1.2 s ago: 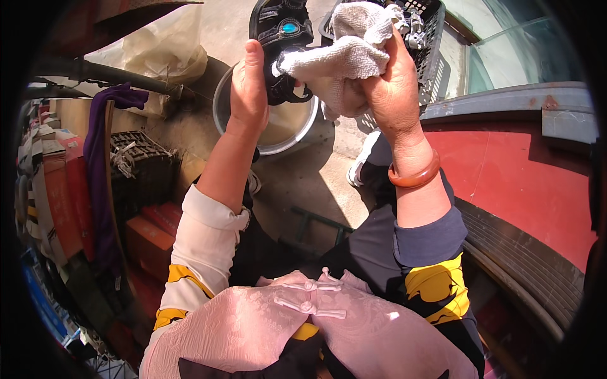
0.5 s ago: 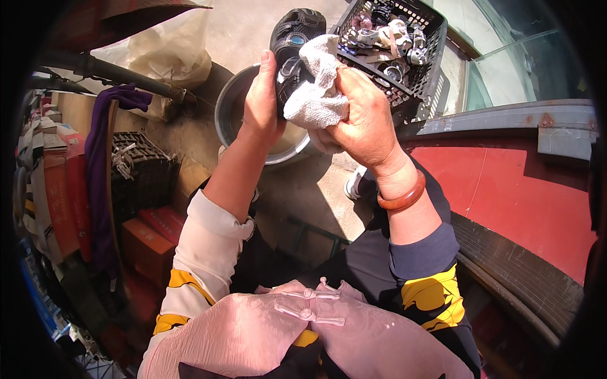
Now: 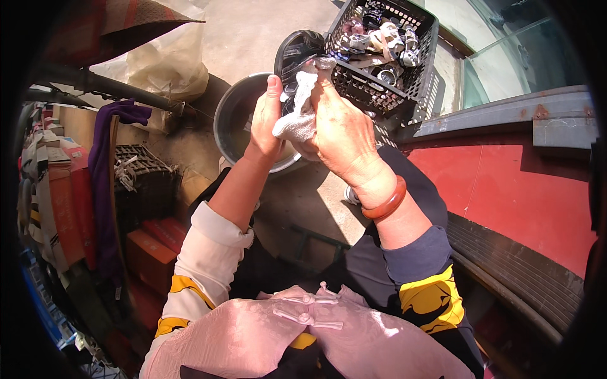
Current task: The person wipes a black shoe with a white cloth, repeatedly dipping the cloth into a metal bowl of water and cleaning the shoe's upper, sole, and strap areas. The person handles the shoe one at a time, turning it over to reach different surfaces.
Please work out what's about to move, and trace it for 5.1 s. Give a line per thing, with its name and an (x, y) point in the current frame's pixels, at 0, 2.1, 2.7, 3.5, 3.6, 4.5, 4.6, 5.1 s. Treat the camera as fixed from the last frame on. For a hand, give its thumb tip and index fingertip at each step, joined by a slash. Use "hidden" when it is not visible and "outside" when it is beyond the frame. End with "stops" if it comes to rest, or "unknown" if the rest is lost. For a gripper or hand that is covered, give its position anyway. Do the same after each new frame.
black child's sandal: (294, 62) (319, 82) (311, 85) (327, 91) (326, 90) (330, 65) (332, 62) (341, 70)
white cloth: (302, 106) (358, 61) (348, 63) (368, 68) (378, 65) (398, 64) (398, 62) (398, 55)
left hand: (267, 74)/(305, 80) (331, 76)/(350, 69) (323, 72)/(348, 66) (359, 107)/(364, 92) (349, 105)/(354, 87) (295, 64)/(314, 58) (292, 67)/(320, 48) (295, 69)/(328, 59)
right hand: (305, 122)/(311, 83) (355, 66)/(352, 48) (339, 65)/(352, 49) (370, 47)/(358, 46) (382, 44)/(369, 44) (431, 45)/(406, 30) (425, 41)/(399, 31) (410, 38)/(391, 31)

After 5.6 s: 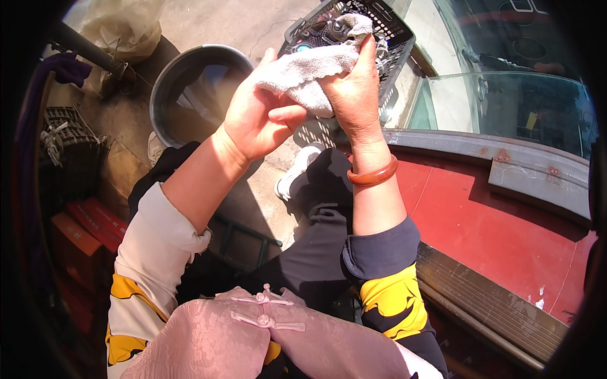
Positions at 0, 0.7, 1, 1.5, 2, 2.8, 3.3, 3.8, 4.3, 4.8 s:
black child's sandal: (315, 44) (302, 37) (286, 46) (287, 60) (279, 75) (303, 63) (281, 50) (276, 21) (304, 53) (317, 58)
white cloth: (315, 71) (357, 67) (310, 62) (361, 66) (322, 77) (355, 71) (291, 80) (332, 76) (343, 51) (357, 66)
left hand: (268, 51)/(300, 53) (246, 33)/(280, 34) (267, 45)/(315, 58) (314, 84)/(323, 63) (303, 110)/(320, 103) (300, 85)/(313, 79) (251, 41)/(312, 47) (210, 28)/(272, 15) (248, 40)/(310, 46) (260, 36)/(323, 51)
right hand: (314, 60)/(341, 27) (391, 49)/(381, 25) (274, 74)/(335, 26) (372, 45)/(369, 34) (310, 59)/(335, 27) (385, 51)/(364, 36) (303, 67)/(323, 22) (368, 50)/(368, 27) (333, 51)/(361, 24) (382, 46)/(359, 29)

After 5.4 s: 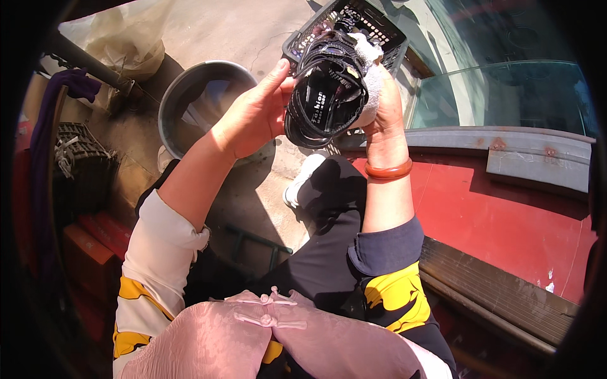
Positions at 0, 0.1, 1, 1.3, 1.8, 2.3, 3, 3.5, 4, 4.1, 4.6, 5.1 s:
black child's sandal: (325, 93) (315, 96) (261, 60) (264, 64) (269, 49) (282, 65) (283, 47) (279, 49) (291, 72) (291, 73) (375, 23) (255, 67)
white cloth: (370, 81) (357, 83) (365, 79) (348, 98) (264, 128) (279, 117) (291, 105) (291, 104) (283, 118) (287, 119) (341, 69) (265, 129)
left hand: (281, 60)/(315, 82) (282, 59)/(324, 77) (234, 41)/(277, 38) (236, 42)/(275, 43) (247, 46)/(277, 47) (265, 62)/(271, 54) (262, 39)/(271, 26) (263, 43)/(260, 29) (274, 59)/(284, 57) (273, 64)/(287, 68) (288, 72)/(298, 79) (234, 8)/(269, 3)
right hand: (371, 51)/(347, 42) (352, 55)/(331, 52) (408, 59)/(396, 33) (402, 78)/(360, 53) (280, 121)/(273, 79) (302, 85)/(278, 81) (295, 88)/(299, 61) (294, 113)/(293, 90) (292, 98)/(288, 86) (292, 101)/(290, 87) (376, 60)/(380, 46) (278, 123)/(260, 83)

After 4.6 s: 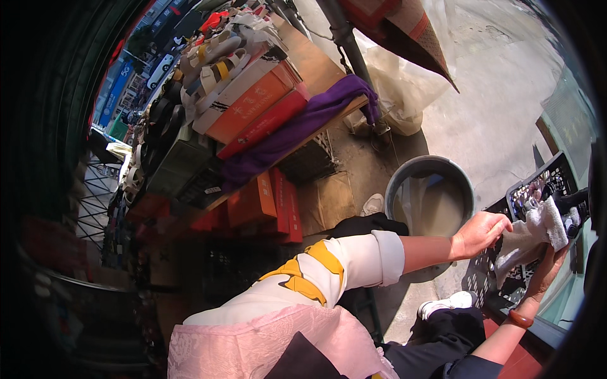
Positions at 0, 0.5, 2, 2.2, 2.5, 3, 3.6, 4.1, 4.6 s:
black child's sandal: (567, 207) (494, 207) (481, 217) (474, 215) (477, 212) (487, 213) (486, 211) (481, 208) (479, 216)
white cloth: (531, 237) (471, 252) (456, 244) (457, 248) (455, 236) (464, 238) (458, 234) (451, 237) (450, 237)
left hand: (506, 222)/(507, 231) (506, 161)/(519, 161) (485, 183)/(498, 196) (481, 182)/(494, 197) (481, 181)/(492, 193) (497, 179)/(502, 186) (493, 180)/(501, 192) (489, 165)/(503, 180) (486, 182)/(493, 194)
right hand: (554, 242)/(562, 230) (480, 254)/(489, 219) (455, 242)/(470, 235) (454, 247)/(465, 241) (452, 230)/(464, 229) (458, 237)/(474, 232) (455, 232)/(470, 229) (451, 235)/(465, 226) (445, 239)/(461, 238)

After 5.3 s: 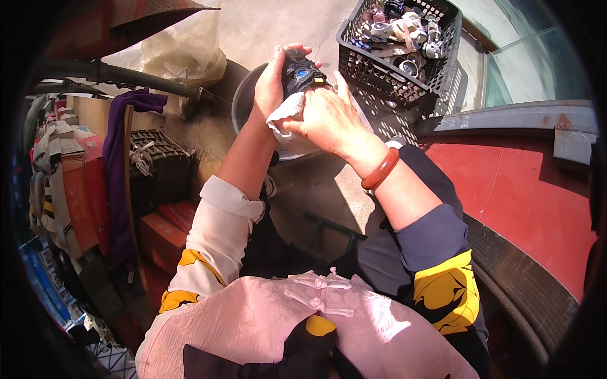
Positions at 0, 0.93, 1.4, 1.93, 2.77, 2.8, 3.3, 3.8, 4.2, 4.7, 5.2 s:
black child's sandal: (303, 76) (266, 70) (272, 64) (271, 86) (320, 105) (321, 104) (300, 102) (293, 97) (271, 91) (282, 96) (321, 117)
white cloth: (286, 116) (383, 58) (357, 70) (356, 59) (332, 95) (335, 96) (318, 106) (312, 101) (331, 82) (349, 57) (344, 75)
left hand: (277, 48)/(303, 47) (224, 47)/(254, 32) (229, 45)/(257, 31) (244, 25)/(298, 14) (298, 51)/(334, 49) (300, 52)/(335, 51) (287, 47)/(322, 52) (278, 50)/(314, 58) (241, 40)/(285, 37) (258, 45)/(304, 43) (302, 56)/(333, 68)
right hand: (278, 122)/(301, 99) (422, 41)/(382, 27) (380, 53)/(347, 45) (367, 58)/(357, 38) (333, 95)/(330, 80) (334, 97)/(331, 81) (318, 102)/(320, 77) (315, 102)/(330, 85) (340, 66)/(341, 71) (369, 41)/(350, 44) (332, 79)/(326, 70)

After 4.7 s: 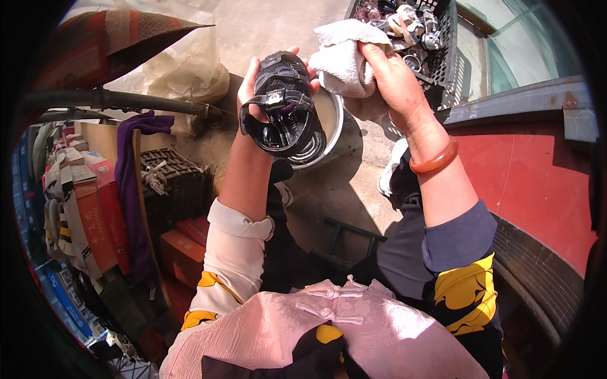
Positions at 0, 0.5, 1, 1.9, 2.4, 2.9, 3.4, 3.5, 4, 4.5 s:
black child's sandal: (285, 106) (327, 122) (344, 133) (344, 127) (340, 120) (283, 101) (335, 126) (337, 122) (372, 87) (344, 72)
white cloth: (346, 59) (345, 78) (359, 82) (364, 87) (358, 75) (365, 82) (309, 66) (318, 65) (390, 18) (357, 26)
left hand: (254, 58)/(299, 50) (299, 64)/(332, 72) (334, 74)/(340, 64) (340, 71)/(351, 62) (316, 60)/(346, 57) (233, 46)/(282, 25) (274, 61)/(317, 44) (279, 78)/(315, 54) (381, 99)/(383, 90) (355, 86)/(332, 71)
right hand: (363, 41)/(345, 45) (332, 84)/(325, 75) (339, 88)/(332, 85) (347, 90)/(343, 88) (344, 78)/(342, 79) (364, 64)/(354, 53) (302, 82)/(309, 49) (309, 81)/(311, 54) (384, 17)/(369, 27) (348, 38)/(346, 22)

